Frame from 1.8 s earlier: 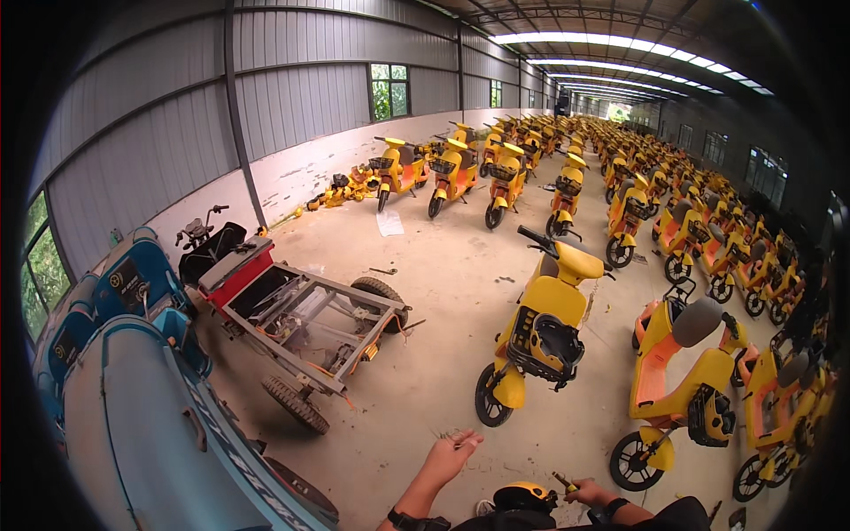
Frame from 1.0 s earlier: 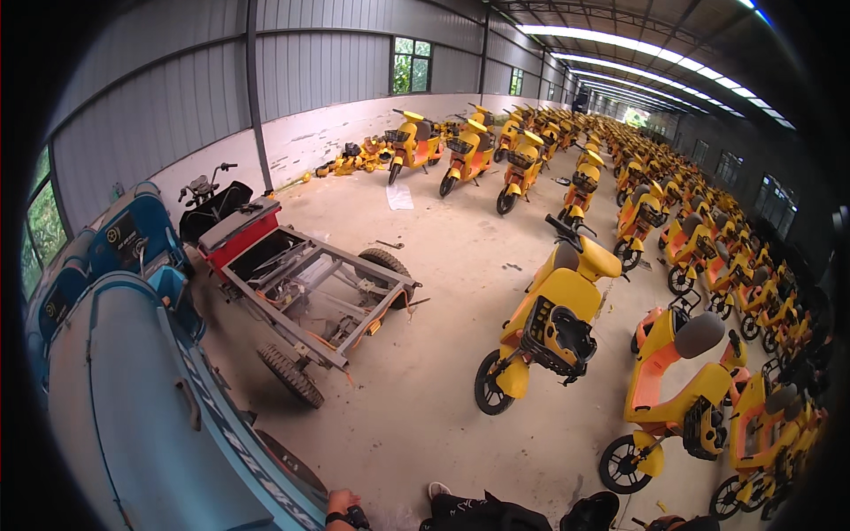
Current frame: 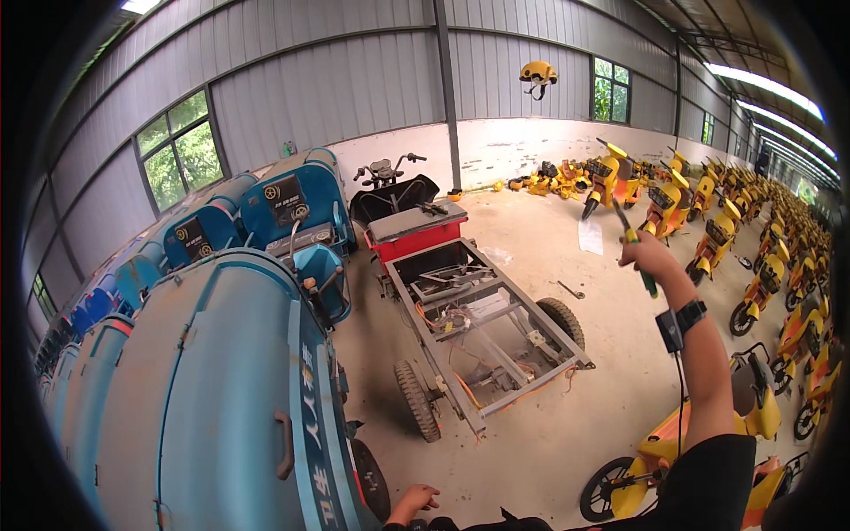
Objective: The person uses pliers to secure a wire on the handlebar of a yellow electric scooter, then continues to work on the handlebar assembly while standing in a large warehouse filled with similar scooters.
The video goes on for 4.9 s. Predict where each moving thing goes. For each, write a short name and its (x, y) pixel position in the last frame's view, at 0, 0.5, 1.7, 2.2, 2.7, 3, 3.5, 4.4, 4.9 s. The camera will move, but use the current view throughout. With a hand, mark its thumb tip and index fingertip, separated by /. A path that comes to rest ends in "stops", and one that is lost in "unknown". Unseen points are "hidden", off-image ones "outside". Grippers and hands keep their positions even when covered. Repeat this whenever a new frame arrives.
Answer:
yellow helmet: (538, 74) (517, 112) hidden hidden hidden hidden hidden hidden hidden
left hand: (433, 489)/(438, 495) (415, 454)/(414, 461) unknown
right hand: (623, 254)/(622, 246) outside outside unknown

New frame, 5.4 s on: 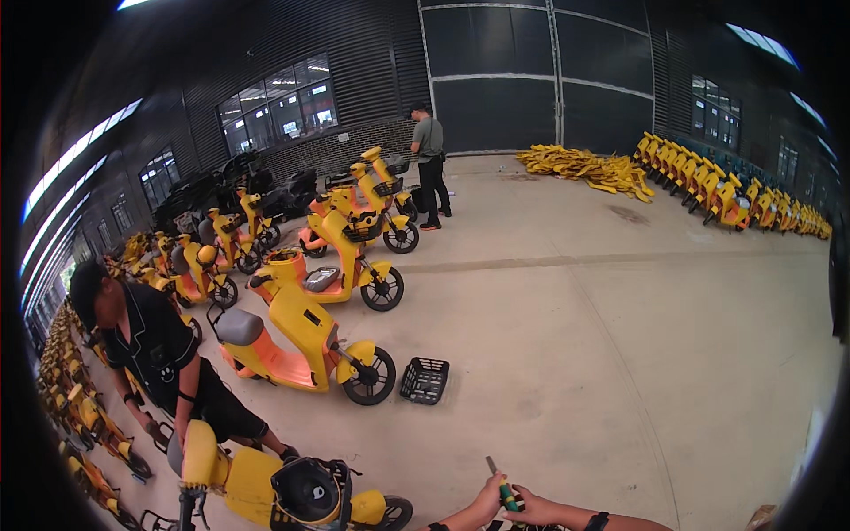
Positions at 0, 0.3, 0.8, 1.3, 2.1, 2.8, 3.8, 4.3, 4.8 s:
green and yellow pliers: (503, 489) (527, 404) (524, 330) (500, 284) (479, 245) (400, 208) (324, 208) (301, 200) (297, 207)
left hand: (499, 474)/(506, 480) (530, 406)/(526, 412) (451, 371)/(450, 376) (447, 365)/(446, 368) (401, 237)/(398, 240) (340, 227)/(336, 231) (322, 216)/(324, 219) (317, 218)/(315, 223) (320, 219)/(321, 218)
right hand: (503, 514)/(506, 492) (529, 418)/(524, 424) (531, 340)/(531, 340) (563, 314)/(567, 322) (480, 245)/(483, 249) (408, 207)/(404, 208) (333, 204)/(330, 206) (311, 197)/(309, 198) (306, 202)/(304, 202)

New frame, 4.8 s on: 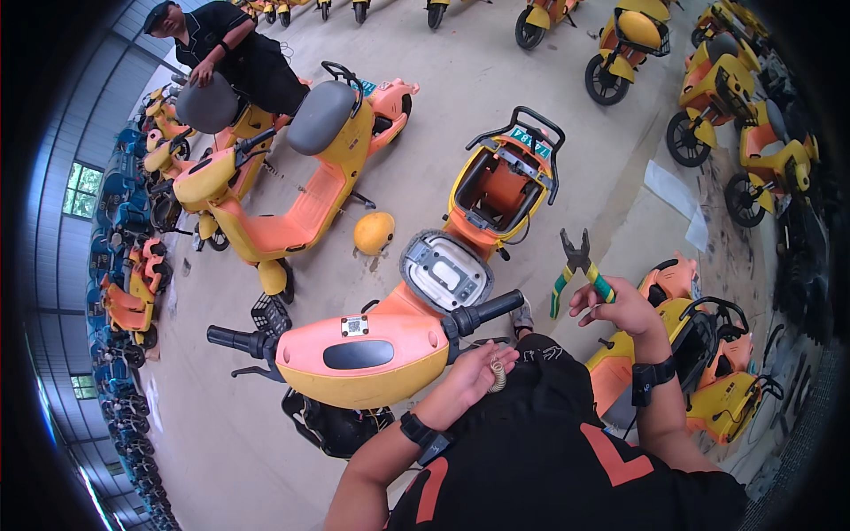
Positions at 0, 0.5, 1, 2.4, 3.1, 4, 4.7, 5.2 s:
green and yellow pliers: (579, 268) (522, 300) (517, 342) (560, 224) (543, 228) (484, 252) (487, 293) (491, 293)
beige coiled wire: (497, 376) (421, 408) (426, 407) (498, 396) (450, 366) hidden hidden (440, 365)
left hand: (490, 340)/(504, 345) (474, 357)/(483, 377) (491, 372)/(498, 379) (558, 333)/(564, 348) (536, 262)/(539, 267) (530, 305)/(520, 316) (501, 292)/(495, 299) (498, 283)/(483, 300)
right hand: (593, 317)/(594, 308) (557, 321)/(549, 317) (563, 366)/(552, 358) (597, 230)/(577, 234) (589, 221)/(575, 227) (514, 231)/(503, 237) (498, 274)/(489, 282) (509, 271)/(499, 284)

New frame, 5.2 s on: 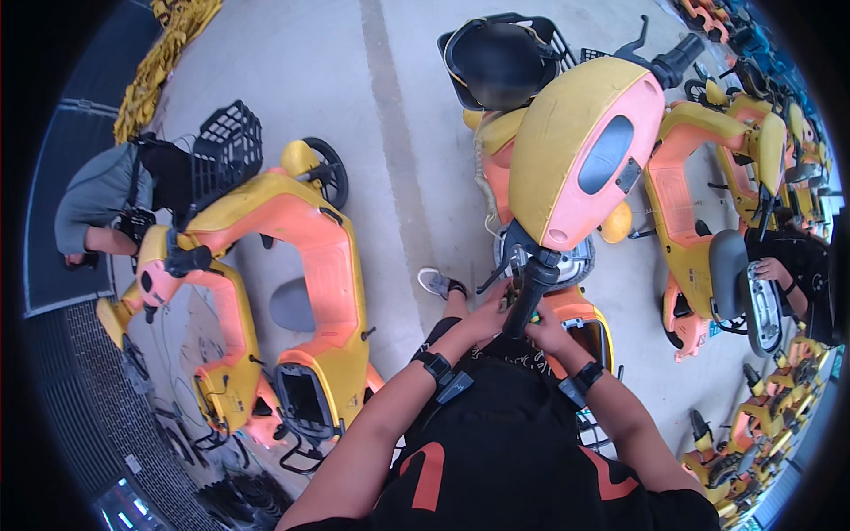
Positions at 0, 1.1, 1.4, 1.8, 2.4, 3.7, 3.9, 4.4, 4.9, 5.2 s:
green and yellow pliers: (514, 295) hidden hidden (551, 270) hidden (557, 289) (543, 291) (500, 271) (510, 274) (515, 258)
yellow and orange scooter with open seat compartment: (564, 179) (586, 181) (591, 177) (588, 179) (567, 171) (574, 168) (571, 168) (571, 167) (568, 171) (567, 173)
beige coiled wire: (483, 192) (498, 182) (497, 186) (493, 189) (489, 191) hidden hidden hidden hidden hidden
left hand: (518, 309)/(511, 281) (555, 272)/(552, 248) (549, 268)/(543, 232) (555, 281)/(546, 250) (531, 327)/(505, 308) (485, 289)/(472, 262) (482, 270)/(469, 244) (433, 208)/(425, 186) (449, 211)/(444, 192) (455, 209)/(453, 190)
right hand: (519, 327)/(516, 308) (535, 286)/(545, 265) (529, 280)/(537, 256) (524, 295)/(530, 268) (511, 301)/(522, 281) (559, 337)/(588, 304) (550, 343)/(574, 309) (488, 301)/(488, 293) (503, 301)/(500, 298) (506, 306)/(528, 284)

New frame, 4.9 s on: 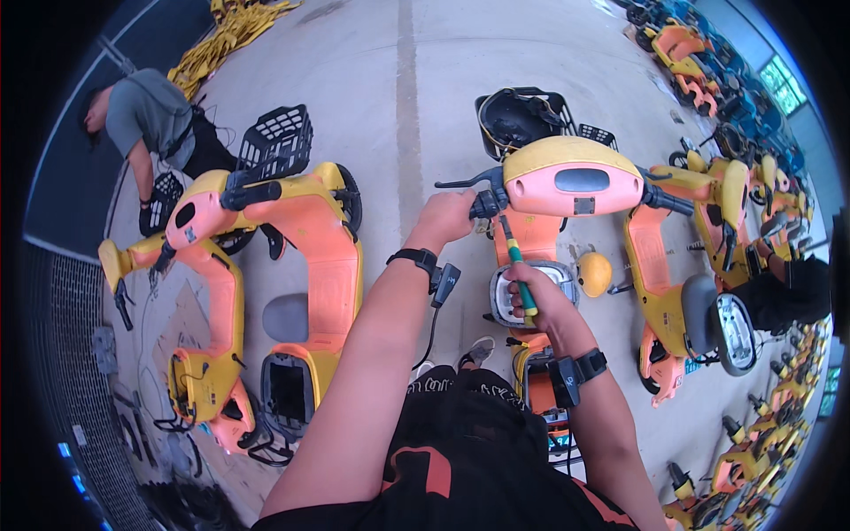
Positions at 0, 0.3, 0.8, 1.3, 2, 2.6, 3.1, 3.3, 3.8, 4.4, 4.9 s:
green and yellow pliers: (514, 255) (516, 253) (511, 267) (501, 250) (509, 245) (525, 277) (521, 273) (519, 271) (530, 265) (526, 285) (520, 269)
left hand: (467, 218)/(465, 204) (472, 217)/(472, 203) (474, 225)/(472, 210) (460, 208)/(458, 194) (471, 205)/(481, 185) (503, 270)/(507, 250) (506, 264)/(511, 263) (506, 268)/(509, 267) (507, 273)/(503, 276) (512, 289)/(513, 283) (535, 292)/(539, 283)
right hand: (509, 272)/(505, 278) (508, 288)/(524, 279) (500, 290)/(498, 285) (489, 284)/(513, 263) (500, 280)/(521, 261) (515, 313)/(539, 296) (505, 302)/(535, 298) (508, 298)/(534, 294) (513, 300)/(553, 286) (513, 276)/(536, 264) (504, 284)/(542, 266)

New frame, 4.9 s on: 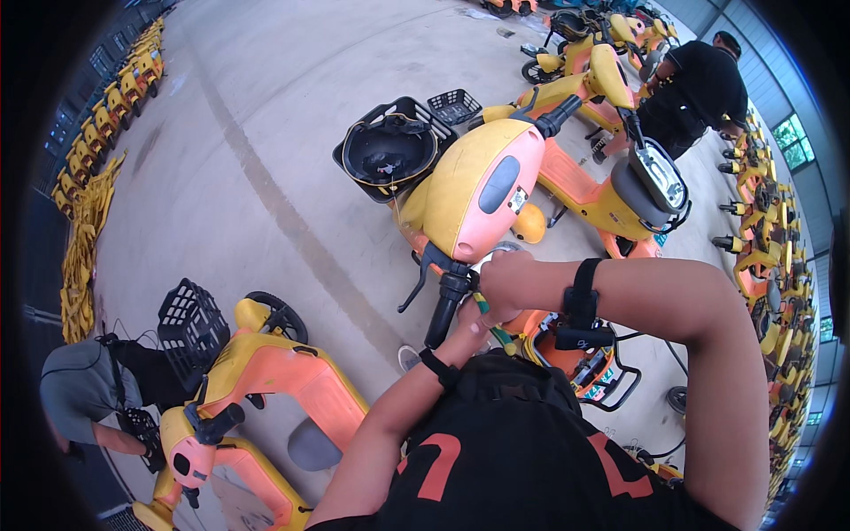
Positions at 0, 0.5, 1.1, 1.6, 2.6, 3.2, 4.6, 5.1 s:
green and yellow pliers: (486, 309) (503, 279) (521, 247) (508, 273) hidden (496, 262) (469, 286) (450, 292)
left hand: (505, 303)/(501, 291) (519, 300)/(518, 289) (519, 299)/(517, 301) (518, 297)/(509, 303) (515, 296)/(508, 306) (511, 298)/(502, 313) (424, 324)/(385, 282) (421, 326)/(382, 288)
right hand: (484, 336)/(501, 288) (522, 321)/(515, 288) (522, 278)/(517, 263) (534, 281)/(527, 262) (518, 277)/(514, 264) (532, 277)/(531, 268) (492, 289)/(483, 261) (471, 308)/(467, 278)

